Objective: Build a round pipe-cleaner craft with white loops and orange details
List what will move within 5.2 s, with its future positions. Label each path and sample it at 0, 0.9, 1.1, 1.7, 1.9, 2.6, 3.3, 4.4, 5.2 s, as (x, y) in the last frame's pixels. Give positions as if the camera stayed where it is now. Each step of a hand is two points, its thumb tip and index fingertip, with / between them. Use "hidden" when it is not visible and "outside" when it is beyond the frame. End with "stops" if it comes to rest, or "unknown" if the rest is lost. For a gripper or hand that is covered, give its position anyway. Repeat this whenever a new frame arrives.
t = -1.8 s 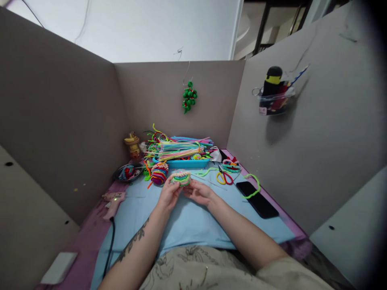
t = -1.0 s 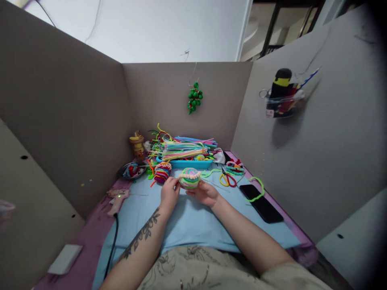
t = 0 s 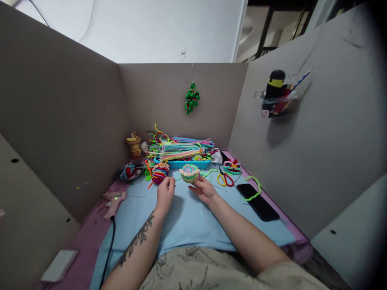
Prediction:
round pastel pipe-cleaner craft with white loops: (189, 172) (186, 176) (186, 176) (186, 175) (186, 175) (182, 178) (180, 183) stops
left hand: (175, 181)/(175, 181) (177, 183)/(178, 180) (179, 182)/(176, 177) (181, 183)/(180, 181) stops
right hand: (194, 180)/(193, 176) (189, 183)/(188, 181) (189, 184)/(188, 181) (189, 185)/(187, 181) (189, 185)/(187, 182) (188, 184)/(186, 183) (189, 182)/(189, 184) (188, 184)/(189, 186) (192, 181)/(192, 183)

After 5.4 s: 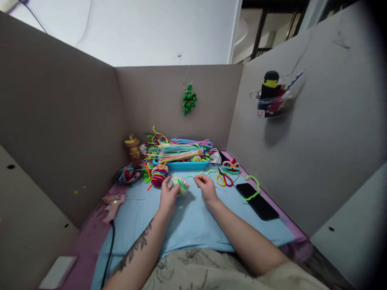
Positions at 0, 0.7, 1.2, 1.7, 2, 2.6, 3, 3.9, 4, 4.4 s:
round pastel pipe-cleaner craft with white loops: (180, 185) (166, 180) (168, 181) (169, 180) (170, 181) (176, 181) (182, 183) (183, 189) stops
left hand: (180, 184)/(171, 177) (166, 180)/(158, 177) (167, 180)/(159, 177) (169, 180)/(161, 176) (169, 180)/(161, 176) (173, 181)/(167, 174) (176, 182)/(173, 174) (183, 186)/(178, 179) stops
right hand: (196, 178)/(196, 180) (218, 167)/(218, 169) (197, 192)/(196, 192) (209, 176)/(207, 182) (214, 180)/(210, 185) (198, 185)/(200, 181) (196, 181)/(197, 183) (193, 184)/(195, 185) (193, 183)/(195, 186) (197, 181)/(197, 187)

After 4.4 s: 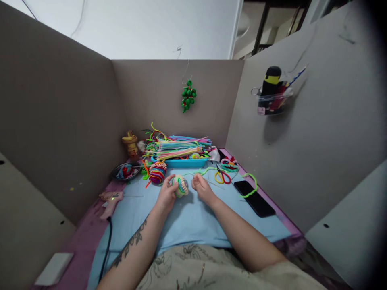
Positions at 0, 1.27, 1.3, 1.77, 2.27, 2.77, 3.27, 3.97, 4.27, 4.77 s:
round pastel pipe-cleaner craft with white loops: (181, 185) (179, 180) (179, 180) (178, 186) (175, 191) (185, 174) (172, 175) (179, 183) (181, 184) (182, 185)
left hand: (179, 183)/(175, 175) (179, 185)/(180, 182) (179, 185)/(179, 181) (179, 186)/(176, 183) (173, 179)/(170, 184) (186, 188)/(183, 180) (171, 177)/(171, 175) (178, 180)/(180, 176) (181, 182)/(183, 178) (183, 184)/(184, 180)
right hand: (195, 178)/(195, 185) (186, 183)/(184, 183) (186, 183)/(184, 183) (187, 190)/(182, 187) (186, 195)/(177, 185) (190, 179)/(193, 171) (194, 177)/(195, 177) (190, 183)/(192, 183) (188, 188)/(184, 178) (187, 187)/(184, 181)

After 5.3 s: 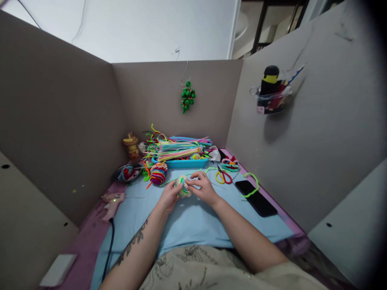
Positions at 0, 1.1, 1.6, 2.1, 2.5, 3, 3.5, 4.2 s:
left hand: (184, 184)/(185, 180) (185, 186)/(186, 181) (182, 183)/(183, 178) (180, 183)/(177, 176) stops
right hand: (188, 187)/(185, 183) (189, 185)/(186, 185) (190, 186)/(191, 170) (189, 184)/(187, 176) (188, 184)/(188, 184) (188, 183)/(187, 183) (189, 183)/(187, 184) (192, 182)/(189, 181)

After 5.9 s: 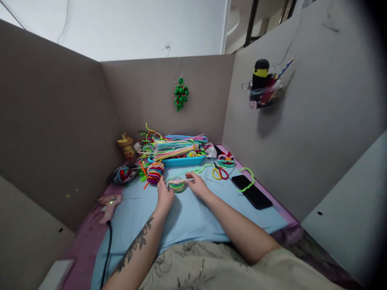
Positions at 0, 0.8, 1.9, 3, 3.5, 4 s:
bundle of straight multicolored pipe cleaners: (177, 146) (177, 146) (177, 146) (172, 145) (171, 139) (173, 149)
left hand: (172, 184)/(166, 174) (176, 184)/(178, 182) (161, 173)/(162, 176) unknown
right hand: (187, 182)/(185, 177) (182, 186)/(177, 183) (180, 170)/(172, 166) (181, 150)/(174, 144) (179, 137)/(180, 136) (179, 139)/(180, 135)

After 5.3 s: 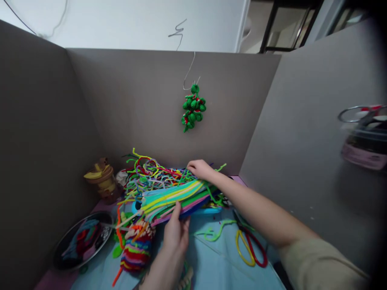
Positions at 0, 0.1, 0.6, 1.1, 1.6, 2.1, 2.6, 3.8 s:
long black pipe cleaner: hidden hidden (194, 153) (223, 148) (204, 171) outside outside outside
bundle of straight multicolored pipe cleaners: (175, 200) (174, 199) (176, 194) (178, 190) (179, 185) stops
right hand: (189, 169)/(187, 171) (189, 165)/(188, 166) (212, 150)/(210, 150) (252, 157)/(251, 158) (230, 214)/(227, 216) outside unknown

